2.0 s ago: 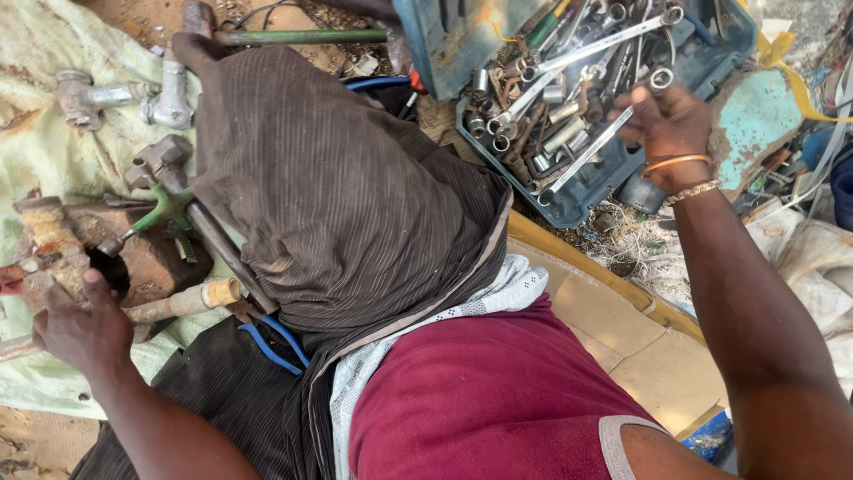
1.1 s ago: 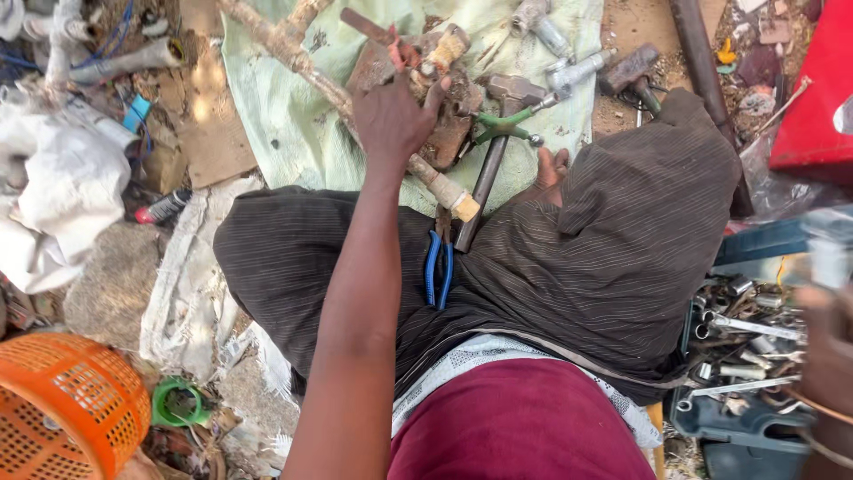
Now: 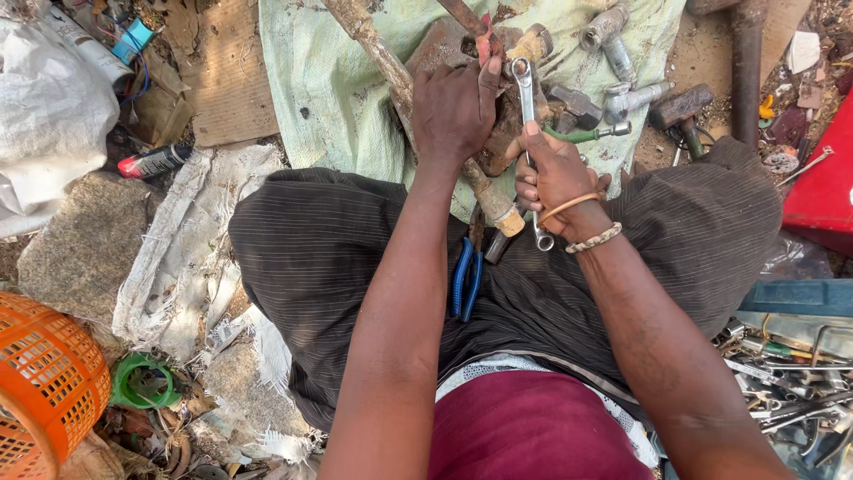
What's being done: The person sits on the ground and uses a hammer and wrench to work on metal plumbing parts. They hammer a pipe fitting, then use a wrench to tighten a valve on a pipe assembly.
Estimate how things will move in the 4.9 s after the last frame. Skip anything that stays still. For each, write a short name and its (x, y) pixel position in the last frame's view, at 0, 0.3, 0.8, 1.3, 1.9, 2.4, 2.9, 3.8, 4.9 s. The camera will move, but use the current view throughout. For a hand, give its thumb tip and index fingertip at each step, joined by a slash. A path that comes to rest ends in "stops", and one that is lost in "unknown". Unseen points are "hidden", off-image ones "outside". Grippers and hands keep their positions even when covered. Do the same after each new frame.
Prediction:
silver ring spanner: (532, 153) (521, 159) (505, 155) (505, 154) (505, 152) (507, 152) (506, 153) (540, 160) (547, 147)
corroded branched pipe assembly with red-handled valve: (363, 29) (364, 33) (365, 30) (361, 24) (357, 22) (357, 23) (354, 26) (354, 42) (339, 36)
green three-way socket wrench: (570, 135) (570, 135) (570, 135) (570, 135) (567, 132) (613, 115) (702, 44) stops
left hand: (495, 63)/(479, 91) (501, 65)/(481, 89) (502, 65)/(480, 92) (508, 64)/(476, 92) (506, 65)/(479, 99) (506, 61)/(479, 91) (491, 59)/(463, 58) (506, 73)/(469, 86) (484, 73)/(462, 108)
right hand: (530, 126)/(513, 161) (521, 126)/(501, 160) (511, 125)/(493, 162) (521, 158)/(525, 171) (578, 130)/(591, 126) (604, 141)/(637, 108) (496, 154)/(489, 172) (539, 180)/(555, 132) (560, 175)/(542, 115)

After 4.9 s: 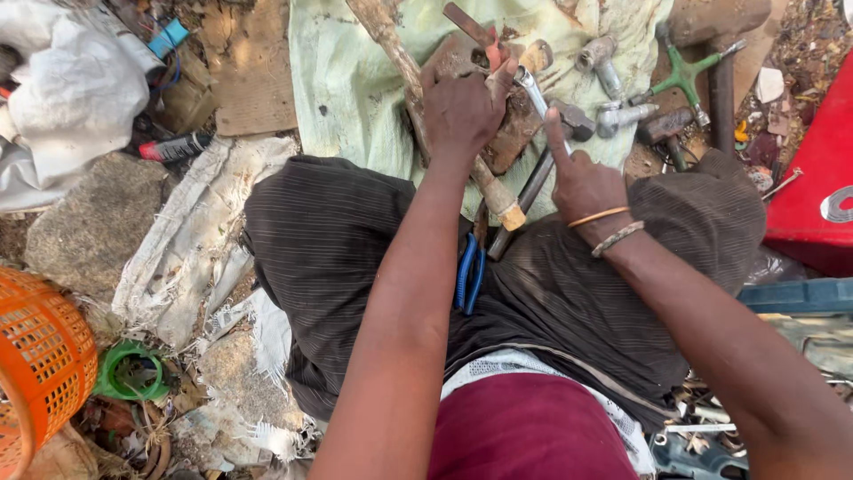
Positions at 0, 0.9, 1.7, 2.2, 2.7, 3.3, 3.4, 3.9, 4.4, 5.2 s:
silver ring spanner: (560, 144) (607, 100) (617, 65) (541, 137) (493, 122) (495, 120) (500, 121) (507, 112) (532, 100) (558, 102)
corroded branched pipe assembly with red-handled valve: (380, 29) (380, 16) outside outside (381, 5) outside outside outside outside outside
left hand: (511, 69)/(483, 106) (504, 53)/(476, 58) (510, 50)/(485, 60) (498, 91)/(477, 71) (499, 79)/(479, 73) (498, 72)/(479, 71) (496, 74)/(478, 75) (494, 75)/(482, 74) (508, 66)/(497, 65) (532, 84)/(511, 64)
right hand: (570, 171)/(558, 113) (609, 107)/(621, 87) (616, 82)/(650, 82) (544, 155)/(538, 182) (487, 123)/(469, 149) (495, 125)/(478, 155) (497, 125)/(481, 157) (505, 117)/(489, 152) (528, 109)/(521, 145) (538, 144)/(573, 95)

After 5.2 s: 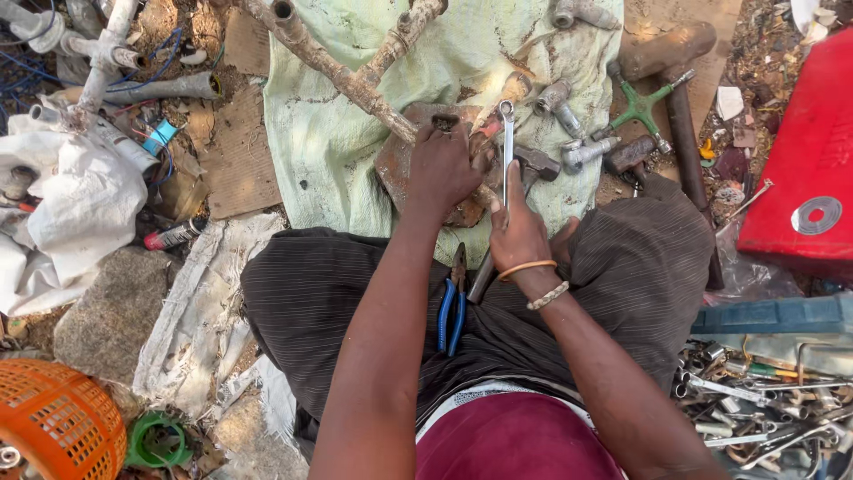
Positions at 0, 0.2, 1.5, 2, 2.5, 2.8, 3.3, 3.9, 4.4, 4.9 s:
silver ring spanner: (508, 167) (526, 168) (559, 140) (547, 142) (566, 140) (563, 134) (576, 124) (562, 137) (563, 132) (567, 126)
corroded branched pipe assembly with red-handled valve: (357, 88) (369, 88) (382, 121) (373, 120) (378, 110) stops
left hand: (483, 151)/(462, 134) (489, 156)/(473, 146) (330, 69)/(310, 22) (304, 41)/(298, 38) (307, 42)/(300, 32) (304, 39)/(296, 31) (300, 36)/(296, 29) (307, 36)/(301, 28) (306, 46)/(302, 40) (305, 41)/(308, 42)
right hand: (495, 206)/(520, 159) (517, 214)/(536, 164) (571, 182)/(561, 135) (558, 184)/(554, 135) (579, 183)/(569, 146) (574, 167)/(563, 136) (590, 161)/(576, 125) (579, 161)/(569, 128) (567, 150)/(574, 137) (590, 165)/(577, 120)

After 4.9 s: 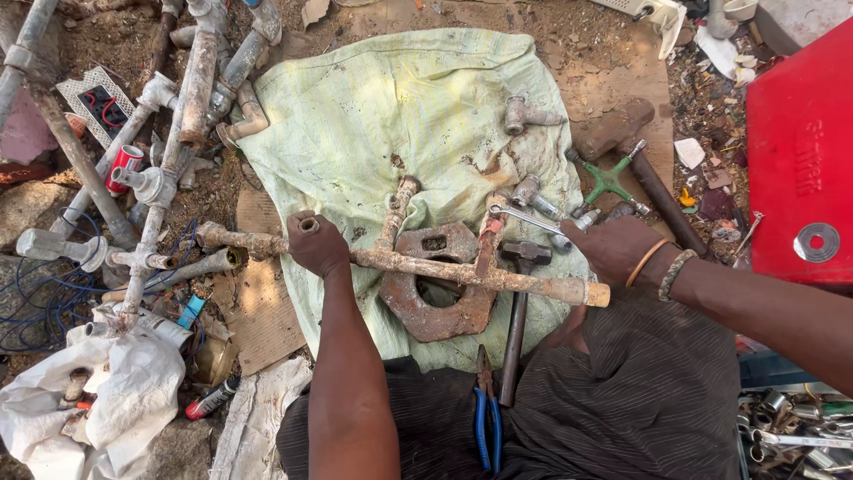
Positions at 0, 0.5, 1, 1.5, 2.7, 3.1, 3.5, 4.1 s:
silver ring spanner: (558, 229) (561, 226) (563, 211) (551, 215) (549, 190) (560, 198) (546, 233) (536, 237)
left hand: (309, 220)/(312, 220) (310, 214)/(314, 216) (311, 210)/(317, 216) (312, 216)/(315, 223) (312, 206)/(317, 214) (320, 210)/(322, 213) stops
right hand: (593, 260)/(566, 222) (600, 256)/(570, 216) (591, 221)/(577, 198) (561, 235)/(552, 176) (572, 172)/(543, 160) (592, 225)/(555, 188) (564, 254)/(530, 218) (537, 250)/(527, 227)

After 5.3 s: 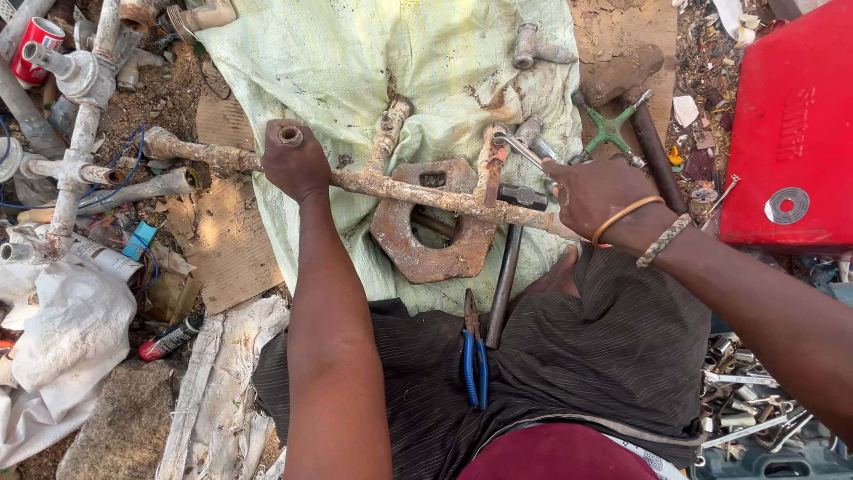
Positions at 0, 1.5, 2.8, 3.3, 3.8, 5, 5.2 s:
silver ring spanner: (549, 171) (561, 154) (541, 128) (537, 89) (538, 154) (546, 162) (551, 131)
corroded branched pipe assembly with red-handled valve: (371, 183) (369, 186) (369, 200) (359, 184) (365, 197) (372, 185) (369, 188)
right hand: (569, 203)/(551, 169) (601, 170)/(566, 142) (516, 110)/(516, 82) (530, 94)/(527, 94) (533, 148)/(528, 136) (565, 189)/(544, 149) (557, 116)/(542, 90)

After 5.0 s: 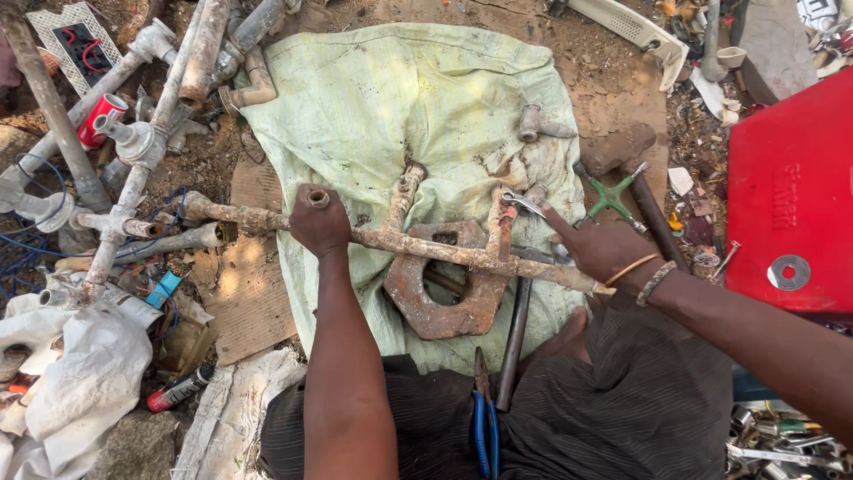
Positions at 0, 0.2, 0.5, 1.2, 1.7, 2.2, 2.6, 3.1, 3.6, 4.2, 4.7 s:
silver ring spanner: (557, 221) (561, 193) (547, 177) (578, 224) (564, 231) (578, 241) (566, 242) (569, 237) (571, 223) (562, 180) (565, 189)
right hand: (576, 247)/(555, 210) (566, 180)/(550, 157) (532, 177)/(522, 165) (554, 231)/(528, 196) (535, 229)/(518, 197) (554, 241)/(549, 228) (539, 231)/(522, 208) (538, 231)/(521, 207) (552, 235)/(525, 202) (539, 169)/(521, 158) (564, 194)/(555, 174)

